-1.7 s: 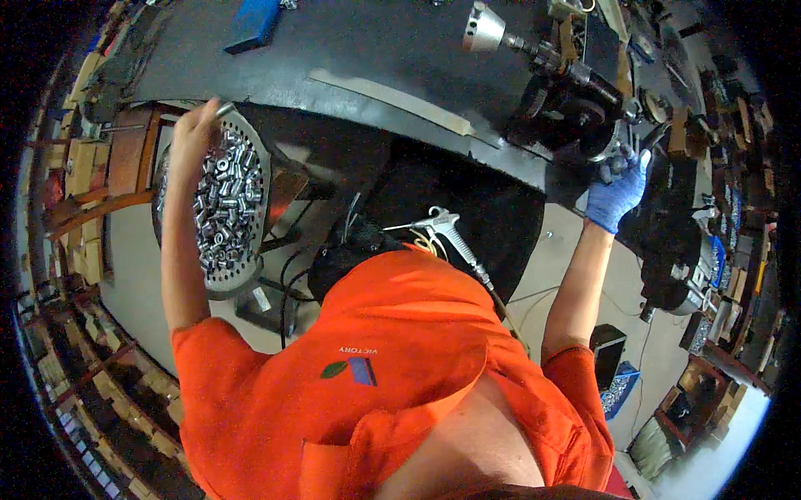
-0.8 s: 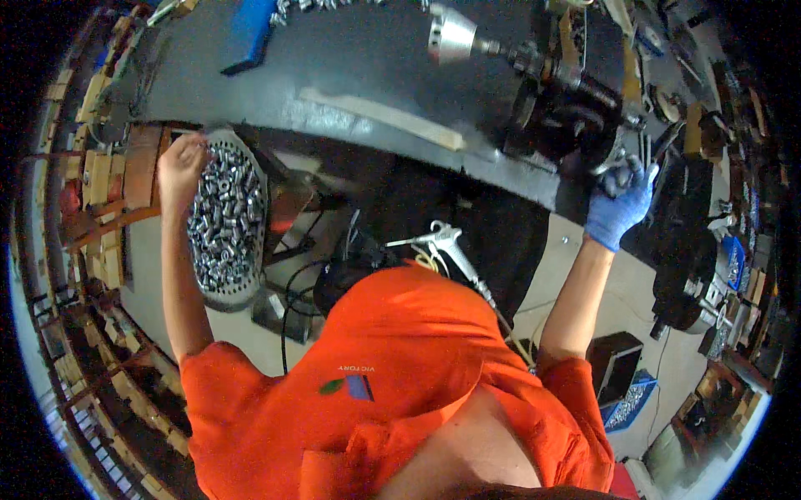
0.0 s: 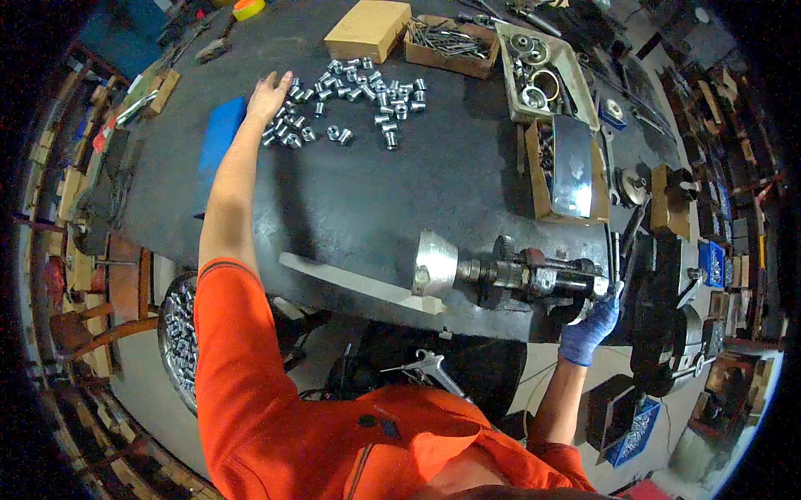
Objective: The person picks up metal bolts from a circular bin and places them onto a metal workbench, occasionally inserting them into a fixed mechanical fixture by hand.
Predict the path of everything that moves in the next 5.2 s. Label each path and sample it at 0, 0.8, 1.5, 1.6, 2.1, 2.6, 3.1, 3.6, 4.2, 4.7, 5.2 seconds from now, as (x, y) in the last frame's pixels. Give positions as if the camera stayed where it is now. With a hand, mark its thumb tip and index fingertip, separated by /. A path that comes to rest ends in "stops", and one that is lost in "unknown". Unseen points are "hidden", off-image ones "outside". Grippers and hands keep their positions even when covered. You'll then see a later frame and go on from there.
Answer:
black crank handle: (588, 310) (587, 300) (585, 289) (584, 289) (584, 287) (587, 286) (591, 288) (597, 282) (600, 308) (613, 311) (639, 254)
bunch of silver bolts: (290, 120) (310, 135) (340, 246) (345, 257) (306, 271) stops
left hand: (293, 75)/(276, 71) (339, 111)/(333, 107) (378, 182)/(372, 176) (381, 188)/(377, 181) (333, 159)/(329, 154) (322, 172)/(322, 159) (284, 189)/(279, 185) (395, 229)/(407, 212) (416, 238)/(425, 215) (410, 232)/(418, 229) (412, 241)/(419, 224)
right hand: (622, 284)/(601, 275) (617, 279)/(596, 267) (618, 277)/(598, 275) (618, 276)/(597, 274) (618, 273)/(596, 270) (621, 272)/(599, 274) (623, 271)/(601, 275) (624, 267)/(600, 253) (645, 286)/(615, 286) (662, 293)/(630, 289) (687, 222)/(655, 222)

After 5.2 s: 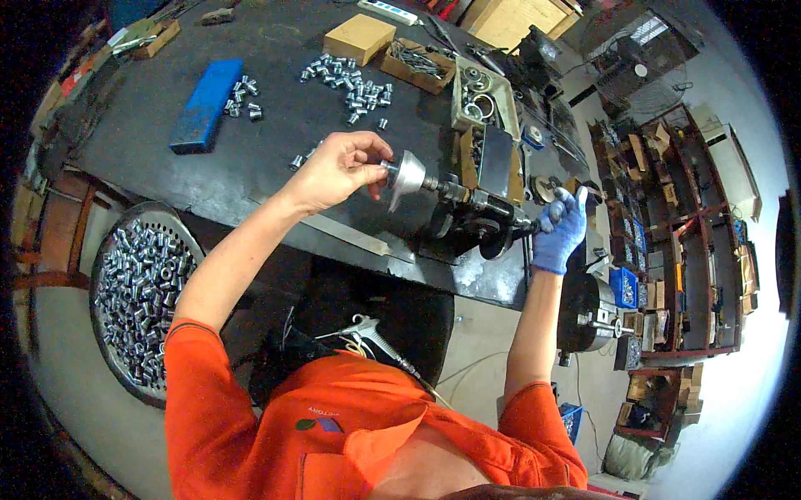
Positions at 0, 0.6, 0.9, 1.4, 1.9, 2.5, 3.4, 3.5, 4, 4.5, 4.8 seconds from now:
black crank handle: (548, 216) (519, 263) (545, 241) (519, 210) (512, 260) (545, 257) (508, 262) (508, 260) (517, 268) (531, 204) (511, 251)
silver metal bolt: (389, 169) (392, 165) (392, 167) (389, 165) (385, 168) (190, 217) hidden hidden hidden hidden hidden
silver metal bolt: hidden hidden hidden hidden hidden hidden (318, 179) (357, 179) (392, 168) stops
left hand: (384, 172)/(390, 163) (387, 173)/(394, 157) (388, 171)/(392, 161) (386, 154)/(380, 176) (374, 158)/(380, 162) (192, 228)/(186, 215) (315, 189)/(319, 177) (348, 181)/(354, 170) (389, 172)/(395, 158) stops
right hand: (586, 192)/(559, 192) (551, 239)/(527, 242) (587, 221)/(561, 218) (533, 187)/(518, 191) (544, 237)/(523, 239) (585, 248)/(560, 238) (539, 244)/(518, 244) (539, 242)/(518, 242) (553, 247)/(530, 247) (556, 179)/(539, 185) (532, 233)/(521, 227)

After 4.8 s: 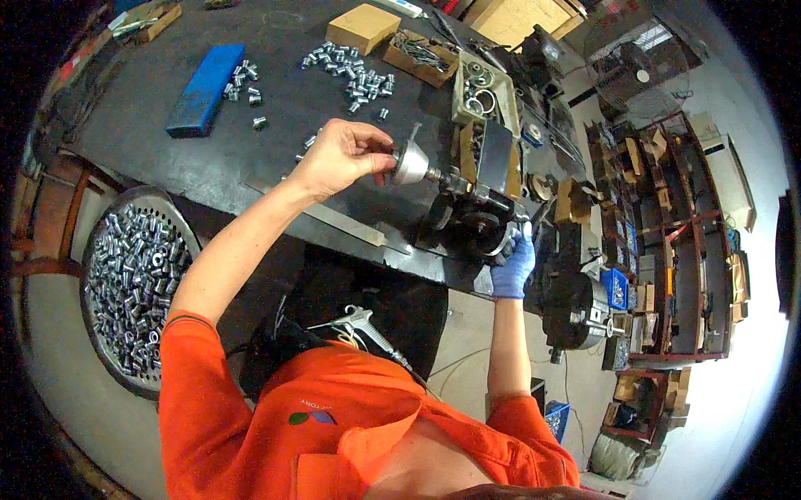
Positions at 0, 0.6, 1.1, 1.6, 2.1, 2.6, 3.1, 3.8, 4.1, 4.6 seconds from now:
black crank handle: (507, 247) (540, 211) (520, 206) (510, 266) (503, 254) (506, 249) (546, 231) (514, 227) (538, 208) (515, 212)
silver metal bolt: (394, 160) (393, 158) (336, 160) (208, 200) hidden hidden hidden hidden hidden hidden
silver metal bolt: hidden hidden hidden (289, 180) (285, 171) (393, 156) (392, 158) (396, 157) (391, 155) (352, 151)
left hand: (391, 162)/(395, 151) (387, 155)/(387, 152) (324, 160)/(324, 156) (206, 210)/(203, 190) (289, 175)/(288, 169) (387, 156)/(391, 148) (385, 164)/(395, 149) (393, 158)/(396, 153) (390, 150)/(384, 162) (341, 149)/(341, 151)
right hand: (528, 230)/(518, 224) (579, 193)/(557, 190) (538, 185)/(524, 190) (545, 247)/(524, 246) (537, 236)/(515, 236) (537, 233)/(516, 234) (586, 210)/(557, 209) (524, 200)/(513, 202) (574, 185)/(554, 186) (531, 188)/(517, 195)

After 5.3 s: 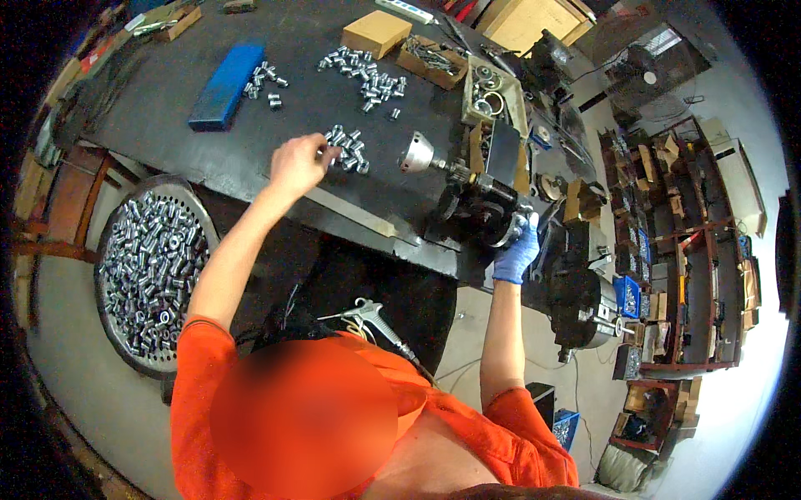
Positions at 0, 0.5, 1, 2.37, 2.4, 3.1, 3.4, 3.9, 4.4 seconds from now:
black crank handle: (513, 234) (510, 251) (511, 250) (524, 221) (519, 229) (550, 213) (516, 253) (548, 248) (510, 248)
silver metal bolt: hidden (314, 178) (339, 153) (405, 151) (403, 151) (402, 150) (400, 151) (155, 220) hidden
left hand: (331, 154)/(319, 151) (313, 183)/(313, 170) (341, 171)/(339, 159) (400, 154)/(404, 142) (400, 154)/(404, 142) (396, 147)/(397, 145) (392, 143)/(393, 143) (167, 218)/(161, 208) (315, 166)/(317, 151)
right hand: (537, 218)/(524, 219) (537, 231)/(520, 233) (540, 231)/(522, 238) (536, 196)/(524, 199) (534, 202)/(523, 203) (588, 197)/(566, 194) (550, 232)/(530, 230) (587, 237)/(562, 228) (540, 232)/(519, 232)

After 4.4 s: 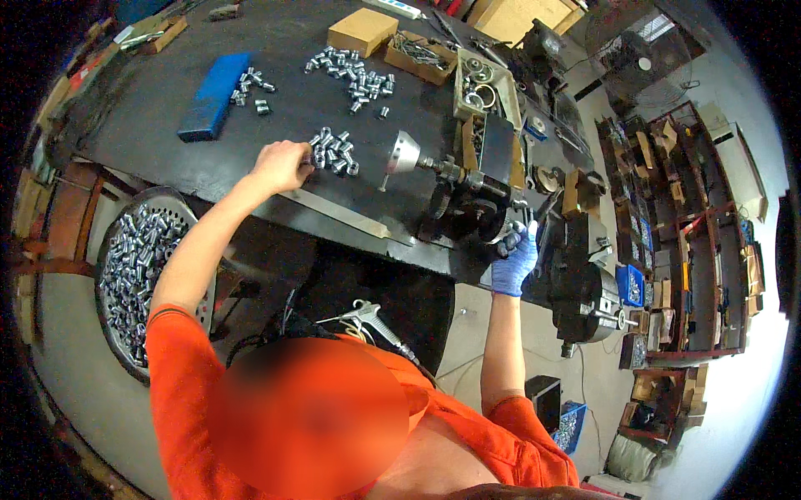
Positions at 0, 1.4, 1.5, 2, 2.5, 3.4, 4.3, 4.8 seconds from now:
black crank handle: (508, 242) (534, 250) (542, 241) (517, 219) (510, 235) (526, 210) (512, 237) (511, 243)
silver metal bolt: (307, 162) (391, 150) (388, 150) (393, 148) (390, 149) (324, 149) hidden hidden
left hand: (306, 168)/(308, 153) (385, 149)/(391, 147) (385, 150)/(393, 146) (387, 151)/(393, 137) (388, 147)/(390, 145) (317, 143)/(317, 156) (314, 156)/(312, 148) (307, 176)/(314, 162)
right hand: (538, 225)/(517, 226) (573, 228)/(545, 224) (583, 219)/(553, 215) (539, 190)/(520, 192) (531, 207)/(515, 207) (541, 181)/(524, 181) (540, 224)/(520, 223) (531, 226)/(522, 223)

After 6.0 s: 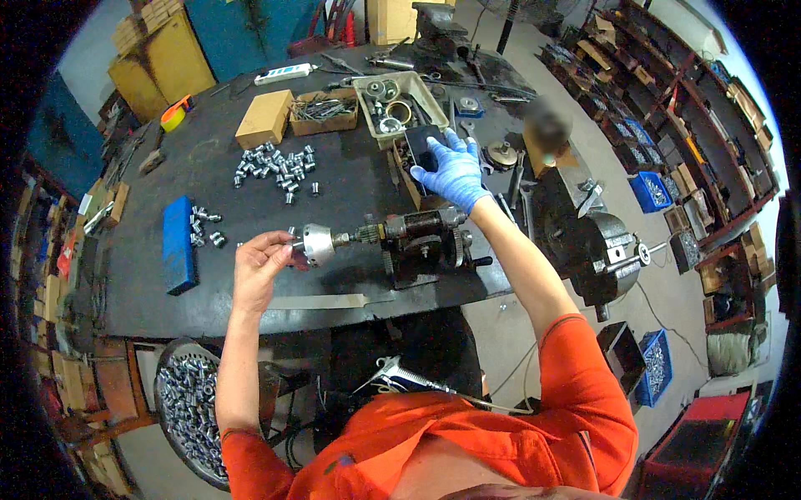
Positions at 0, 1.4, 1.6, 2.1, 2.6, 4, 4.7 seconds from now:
black crank handle: (482, 261) (482, 261) (482, 261) (481, 244) (497, 234) (494, 253) (497, 257)
silver metal bolt: (298, 246) (300, 242) (300, 245) (301, 244) (300, 247) (306, 245) (184, 368)
left hand: (288, 249)/(290, 238) (292, 239)/(297, 234) (293, 242)/(299, 238) (300, 251)/(300, 232) (302, 255)/(301, 234) (297, 242)/(300, 238) (189, 368)/(178, 359)
right hand: (417, 172)/(434, 141) (425, 170)/(439, 145) (443, 176)/(459, 152) (504, 214)/(481, 217) (535, 184)/(503, 197) (520, 214)/(496, 224) (525, 224)/(498, 230)

